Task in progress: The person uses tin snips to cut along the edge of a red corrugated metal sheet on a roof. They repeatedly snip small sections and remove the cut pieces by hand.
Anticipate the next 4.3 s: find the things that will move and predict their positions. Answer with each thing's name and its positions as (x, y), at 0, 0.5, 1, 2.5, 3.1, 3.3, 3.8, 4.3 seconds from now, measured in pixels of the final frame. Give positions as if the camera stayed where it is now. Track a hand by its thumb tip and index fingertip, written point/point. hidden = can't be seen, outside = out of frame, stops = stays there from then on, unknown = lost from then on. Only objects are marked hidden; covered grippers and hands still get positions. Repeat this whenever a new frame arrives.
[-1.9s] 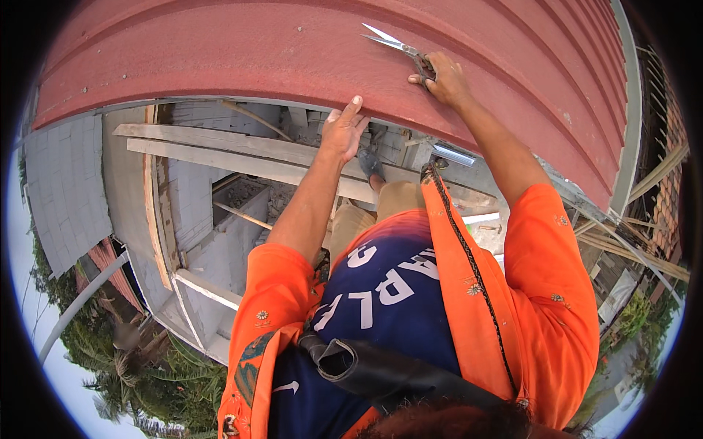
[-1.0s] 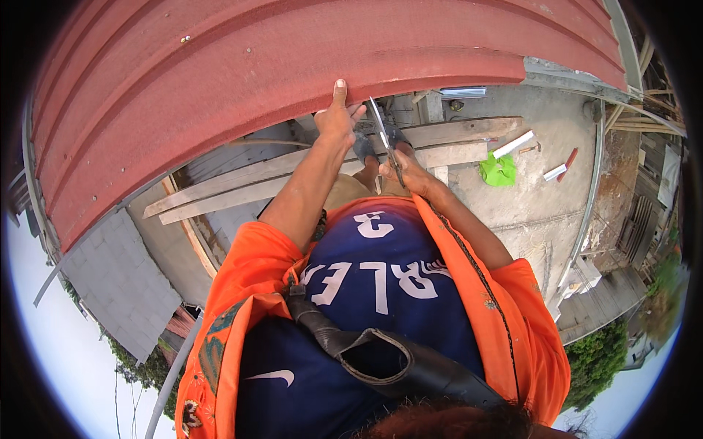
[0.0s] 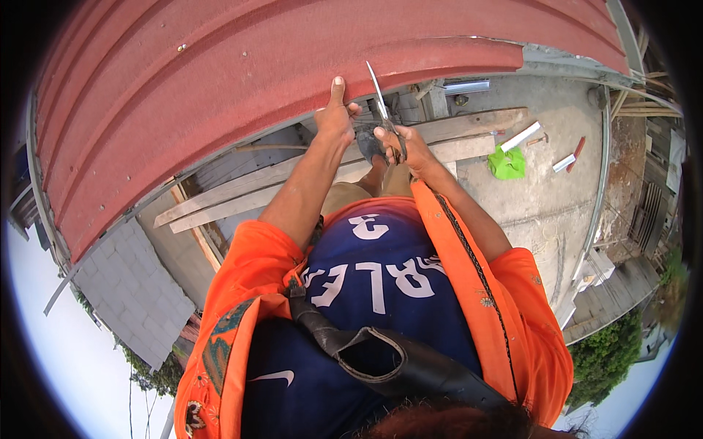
metal tin snips: (384, 112) (385, 108) (391, 105) (386, 103) (384, 96) (384, 93) (385, 90) (382, 87)
left hand: (338, 79)/(342, 93) (337, 73)/(347, 88) (393, 82)/(397, 95) (346, 74)/(351, 83) (347, 71)/(352, 79) (346, 68)/(353, 75) stops
right hand: (375, 128)/(385, 145) (372, 123)/(385, 137) (384, 120)/(398, 130) (385, 119)/(390, 136) (381, 110)/(385, 127) (382, 107)/(386, 126) (384, 103)/(387, 122) (380, 100)/(384, 117)

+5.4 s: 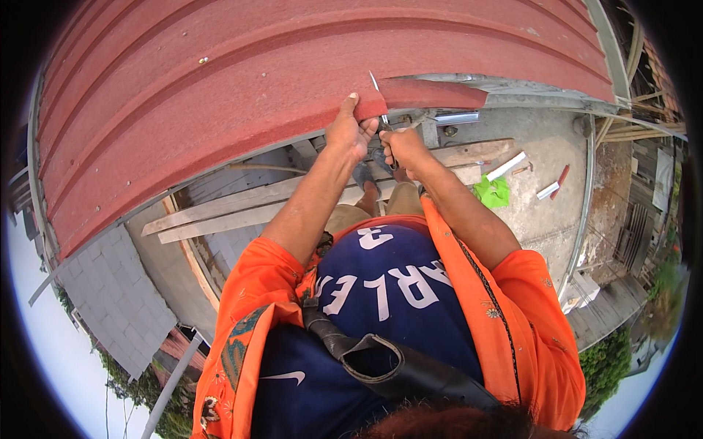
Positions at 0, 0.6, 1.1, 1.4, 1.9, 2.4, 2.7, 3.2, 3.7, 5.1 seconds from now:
metal tin snips: (384, 119) (381, 121) (381, 124) (383, 125) (383, 126) (385, 136) (423, 176) (444, 139) (456, 133) (444, 135)
red metal strip: (435, 94) (435, 94) (435, 94) (400, 62) (403, 77) (375, 102) (373, 98) (403, 101) (449, 127) (508, 124)
left hand: (353, 95)/(358, 102) (353, 97)/(357, 102) (379, 137)/(372, 121) (394, 112)/(383, 116) (397, 119)/(386, 115) (381, 122)/(372, 117) (382, 122)/(373, 116) (374, 124)/(367, 120) (396, 155)/(391, 150) (400, 151)/(397, 141)
right hand: (381, 132)/(382, 145) (376, 133)/(379, 146) (378, 135)/(380, 147) (378, 137)/(381, 149) (380, 136)/(383, 148) (387, 153)/(387, 161) (431, 190)/(430, 196) (450, 165)/(453, 174) (450, 160)/(454, 168) (444, 159)/(445, 160)

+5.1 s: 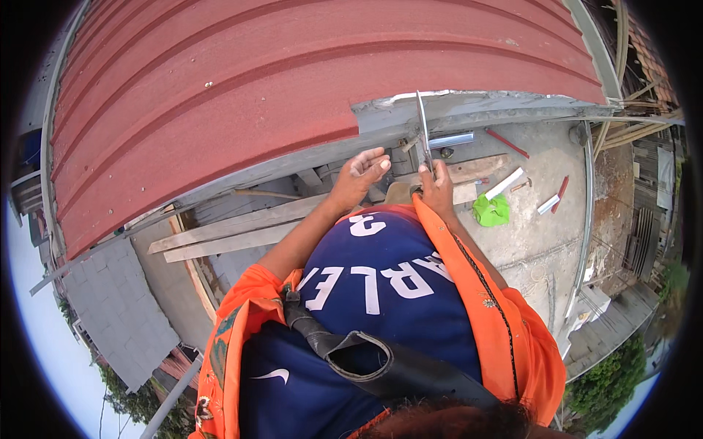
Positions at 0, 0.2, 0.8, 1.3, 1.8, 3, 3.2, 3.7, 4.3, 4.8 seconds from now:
metal tin snips: (425, 143) (358, 159) (353, 170) (363, 174) (347, 142) (428, 126) (433, 111) (414, 89) (395, 88) (379, 93)
left hand: (380, 157)/(380, 150) (356, 145)/(365, 148) (349, 154)/(354, 157) (350, 158)/(355, 159) (340, 121)/(341, 127) (326, 133)/(330, 138) (333, 127)/(337, 130) (347, 114)/(347, 117) stops
right hand: (427, 165)/(429, 166) (377, 179)/(379, 173) (368, 200)/(374, 195) (389, 203)/(378, 192) (366, 162)/(366, 169) (447, 146)/(452, 149) (449, 124)/(458, 128) (430, 89)/(436, 90) (409, 88)/(419, 89) (393, 94)/(399, 93)

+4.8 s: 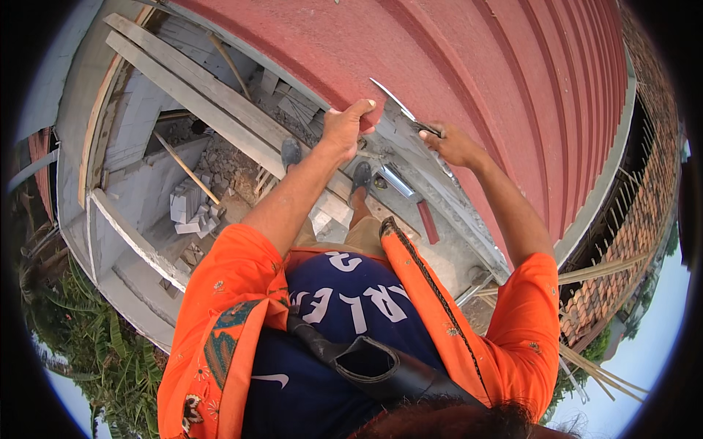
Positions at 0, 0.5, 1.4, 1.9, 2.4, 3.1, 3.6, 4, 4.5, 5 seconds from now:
right hand: (418, 133)/(421, 136) (416, 132)/(418, 135) (412, 132)/(423, 145) (430, 133)/(418, 139) (420, 150)/(422, 145) (420, 144)/(419, 139) (421, 143)/(421, 139) (423, 149)/(417, 139) (425, 126)/(418, 139) (415, 134)/(418, 139)

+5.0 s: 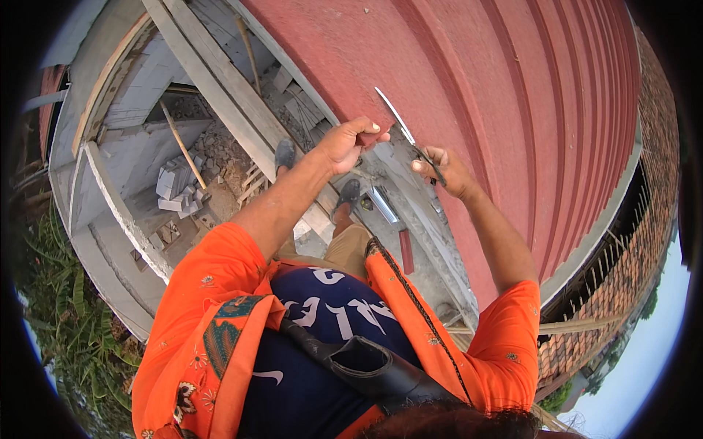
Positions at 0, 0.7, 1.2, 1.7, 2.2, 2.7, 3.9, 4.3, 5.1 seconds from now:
metal tin snips: (409, 136) (405, 131) (405, 131) (401, 129) (395, 125) (397, 126) (404, 127) (405, 127) (401, 118)
left hand: (375, 124)/(372, 128) (374, 127)/(373, 127) (372, 125)/(372, 126) (390, 127)/(391, 134) (410, 129)/(409, 139) (409, 125)/(411, 140) (372, 113)/(375, 107) stops
right hand: (412, 162)/(413, 168) (409, 154)/(414, 163) (401, 161)/(414, 165) (403, 160)/(418, 155) (405, 168)/(409, 153) (412, 163)/(410, 156) (409, 147)/(418, 157) (407, 144)/(417, 155) (402, 132)/(413, 144)

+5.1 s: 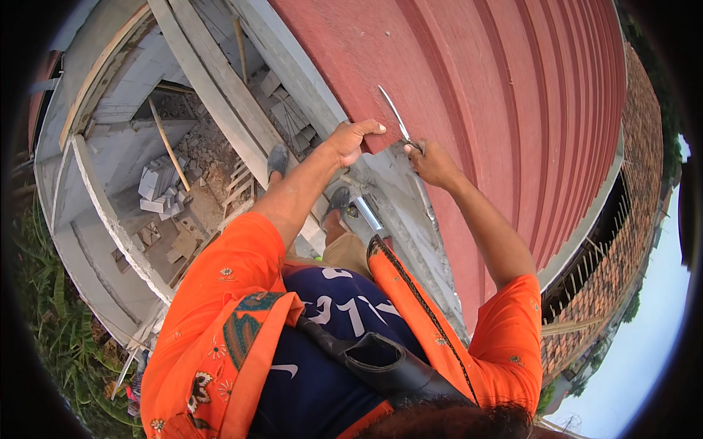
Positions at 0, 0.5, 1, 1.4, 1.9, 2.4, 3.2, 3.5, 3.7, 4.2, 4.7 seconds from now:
metal tin snips: (404, 132) (402, 128) (404, 122) (401, 122) (402, 131) (403, 123) (386, 108) (391, 108) (385, 101) (382, 98) (383, 95)
right hand: (405, 145)/(414, 156) (402, 149)/(404, 151) (410, 144)/(411, 147) (403, 143)/(412, 145) (404, 150)/(404, 155) (414, 145)/(412, 151) (394, 121)/(399, 140) (396, 120)/(401, 138) (393, 112)/(400, 134) (389, 108)/(395, 129) (391, 105)/(396, 120)

